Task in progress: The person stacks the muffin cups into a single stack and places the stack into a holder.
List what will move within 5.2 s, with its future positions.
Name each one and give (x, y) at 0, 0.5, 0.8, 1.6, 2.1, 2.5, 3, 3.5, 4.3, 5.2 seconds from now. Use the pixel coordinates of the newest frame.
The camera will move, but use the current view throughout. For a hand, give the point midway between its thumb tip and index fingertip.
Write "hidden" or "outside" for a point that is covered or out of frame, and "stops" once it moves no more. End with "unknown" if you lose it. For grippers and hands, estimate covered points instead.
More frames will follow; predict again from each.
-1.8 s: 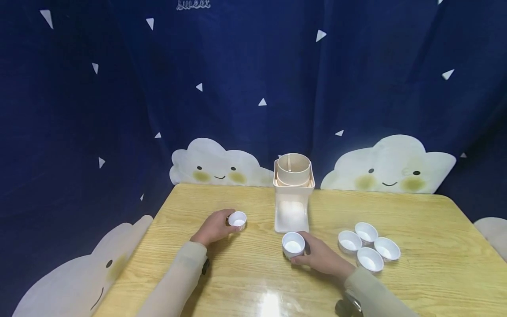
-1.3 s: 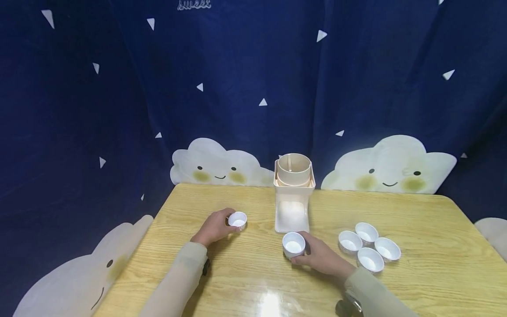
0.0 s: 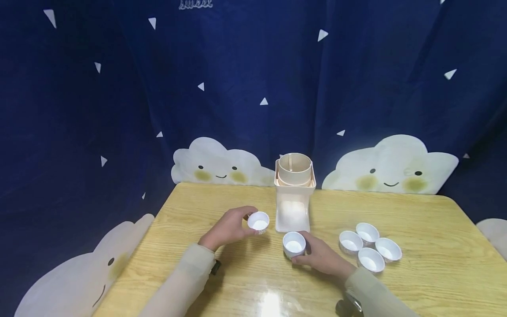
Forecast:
white muffin cup: (258, 222) (275, 226) (284, 228) (294, 238) (294, 239) stops
left hand: (261, 224) (277, 227) (286, 231) (295, 238) (295, 241) (295, 241) (292, 238) (286, 238) (291, 238) (300, 248)
right hand: (292, 248) (292, 247) (292, 248) (292, 246) (293, 247) (293, 248) (293, 248) (295, 245) (327, 228) (370, 222)

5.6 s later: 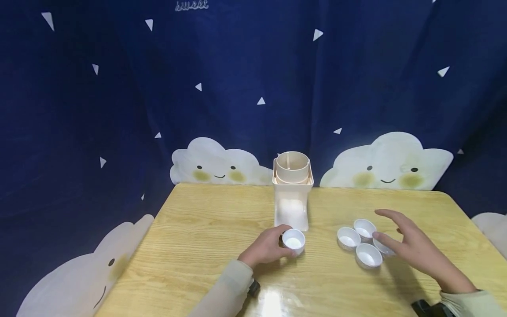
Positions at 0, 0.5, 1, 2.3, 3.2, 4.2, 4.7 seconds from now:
white muffin cup: (384, 247) (384, 247) (384, 247) (386, 245) (380, 234) (345, 225) (332, 225)
right hand: (376, 221) (377, 222) (384, 225) (384, 244) (377, 233) (343, 225) (332, 224)

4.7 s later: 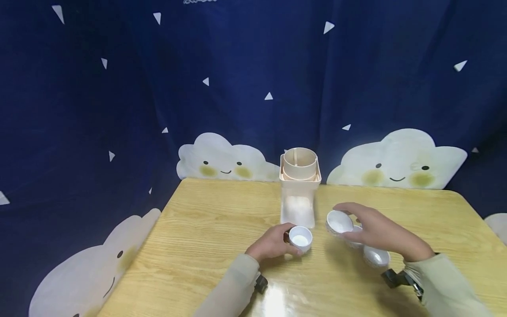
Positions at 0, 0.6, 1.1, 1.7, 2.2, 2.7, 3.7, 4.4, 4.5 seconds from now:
white muffin cup: (340, 224) (315, 225) (304, 229) (301, 233) stops
right hand: (339, 222) (314, 225) (305, 228) (302, 233) (302, 232) (317, 225) (358, 215) (377, 219) (377, 221)

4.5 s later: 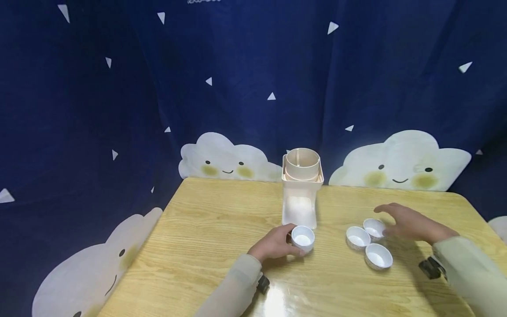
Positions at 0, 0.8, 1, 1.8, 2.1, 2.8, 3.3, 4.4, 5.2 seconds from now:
white muffin cup: (375, 229) (375, 228) (374, 228) (379, 225) (376, 223) (368, 218) (356, 220) (321, 227) (307, 229)
right hand: (379, 222) (375, 229) (375, 230) (381, 226) (376, 223) (369, 217) (358, 219) (325, 224) (311, 229)

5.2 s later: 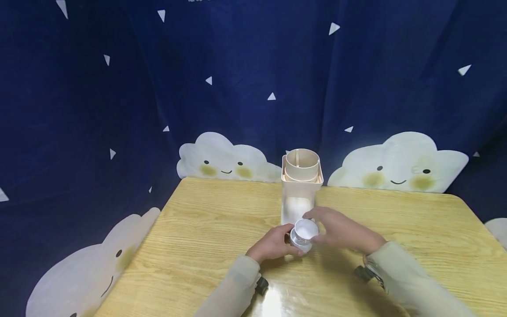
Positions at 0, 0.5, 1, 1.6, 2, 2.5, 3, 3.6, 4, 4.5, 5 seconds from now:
right hand: (310, 230) (307, 233) (307, 233) (310, 226) (319, 225) (344, 225) (357, 230) (358, 239) (359, 235) stops

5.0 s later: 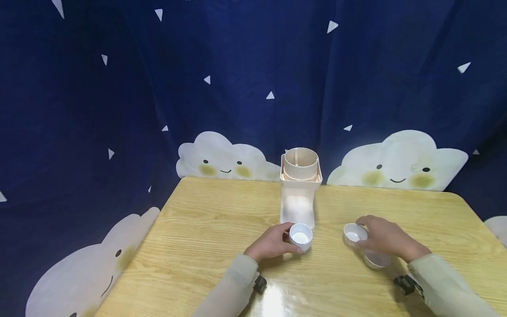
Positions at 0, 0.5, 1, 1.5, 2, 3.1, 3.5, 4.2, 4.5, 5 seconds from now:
white muffin cup: (355, 234) (356, 228) (353, 228) (345, 226) (335, 225) (308, 226) (304, 230) (303, 230) (303, 230) (301, 234)
right hand: (358, 233) (358, 229) (354, 227) (347, 224) (338, 222) (312, 226) stops

